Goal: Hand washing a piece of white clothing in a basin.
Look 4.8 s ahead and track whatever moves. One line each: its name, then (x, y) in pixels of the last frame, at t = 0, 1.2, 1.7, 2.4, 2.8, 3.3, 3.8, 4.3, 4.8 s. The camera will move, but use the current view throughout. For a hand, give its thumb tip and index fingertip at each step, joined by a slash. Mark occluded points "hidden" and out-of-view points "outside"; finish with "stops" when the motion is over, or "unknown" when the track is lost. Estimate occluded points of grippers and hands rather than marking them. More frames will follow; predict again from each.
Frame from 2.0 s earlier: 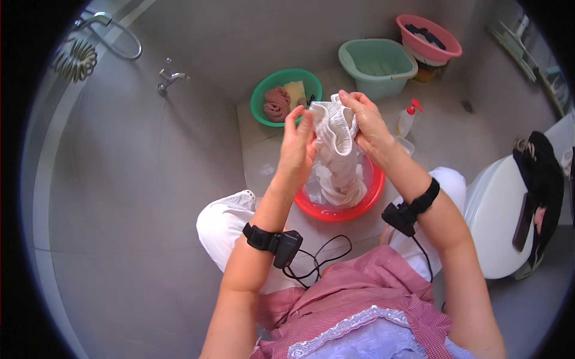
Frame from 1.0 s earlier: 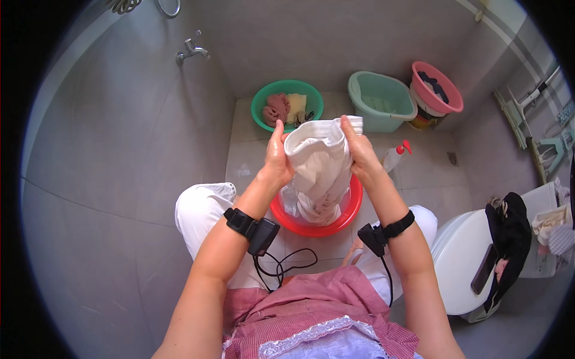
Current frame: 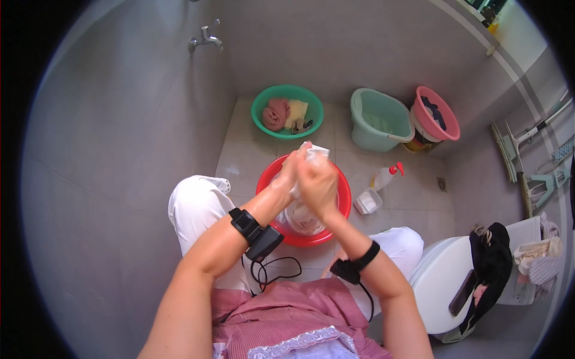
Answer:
white garment with elastic waistband: (305, 188) (303, 185) (323, 196) (317, 192) (316, 200) (315, 195) (305, 185) (306, 187) (322, 179)
left hand: (311, 149)/(319, 157) (299, 151)/(312, 160) (320, 162)/(335, 178) (289, 159)/(305, 164) (294, 157)/(305, 168) (293, 153)/(306, 162) (290, 142)/(301, 141) (288, 138)/(301, 141) (298, 139)/(313, 139)
right hand: (305, 162)/(305, 169) (302, 172)/(304, 181) (336, 148)/(335, 159) (294, 164)/(296, 175) (304, 158)/(305, 171) (292, 170)/(292, 181) (304, 153)/(311, 141) (304, 156)/(307, 152) (340, 151)/(326, 142)

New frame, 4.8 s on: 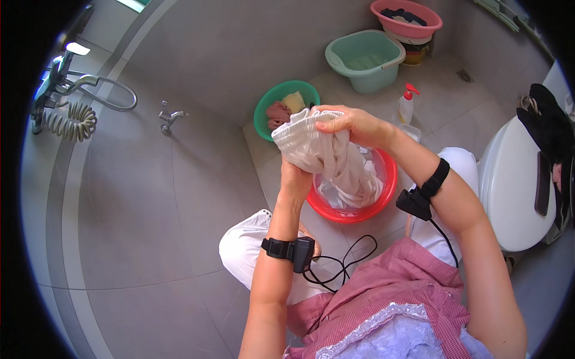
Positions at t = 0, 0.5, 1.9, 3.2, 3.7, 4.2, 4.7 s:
white garment with elastic waistband: (331, 158) (327, 149) (340, 181) (348, 173) (344, 176) (352, 172) (348, 178)
left hand: (287, 139)/(303, 126) (277, 135)/(275, 123) (302, 137)/(323, 138) (311, 153)/(326, 152) (299, 146)/(311, 156) (305, 163)/(321, 148) (332, 149)/(340, 143)
right hand: (318, 126)/(305, 126) (327, 107)/(322, 95) (312, 138)/(318, 146) (301, 152)/(309, 159) (299, 170)/(307, 179) (304, 151)/(314, 161) (323, 132)/(327, 144)

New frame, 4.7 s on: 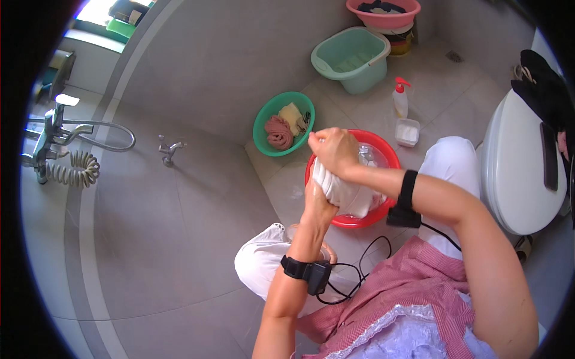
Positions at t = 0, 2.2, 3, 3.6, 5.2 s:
white garment with elastic waistband: (343, 187) (336, 181) (332, 165) (336, 168) (322, 167)
left hand: (322, 161)/(329, 153) (304, 174)/(308, 160) (287, 161)/(303, 156) (327, 154)/(334, 154) (301, 157)/(292, 141)
right hand: (309, 146)/(315, 157) (282, 174)/(294, 179) (323, 71)/(325, 88) (311, 87)/(320, 105) (325, 123)/(321, 110)

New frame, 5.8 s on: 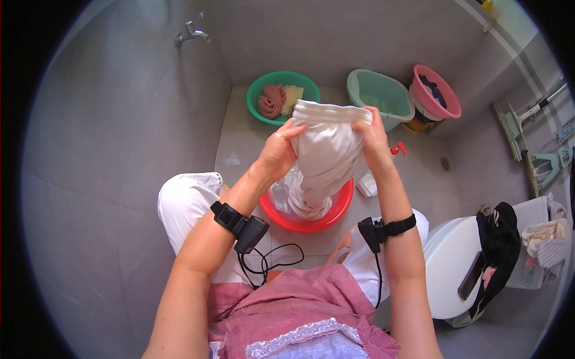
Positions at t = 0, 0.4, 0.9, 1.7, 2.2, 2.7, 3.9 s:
white garment with elastic waistband: (322, 159) (296, 165) (302, 171) (296, 182) (299, 185) (316, 183) (297, 184)
left hand: (303, 123)/(314, 114) (290, 128)/(302, 131) (287, 134)/(297, 150) (302, 142)/(311, 152) (305, 146)/(310, 157) (312, 150)/(320, 158) (300, 149)/(306, 157)
right hand: (354, 126)/(354, 112) (285, 177)/(282, 167) (289, 159)/(288, 163) (302, 149)/(306, 163) (301, 146)/(305, 159) (317, 139)/(320, 153) (295, 150)/(300, 164)

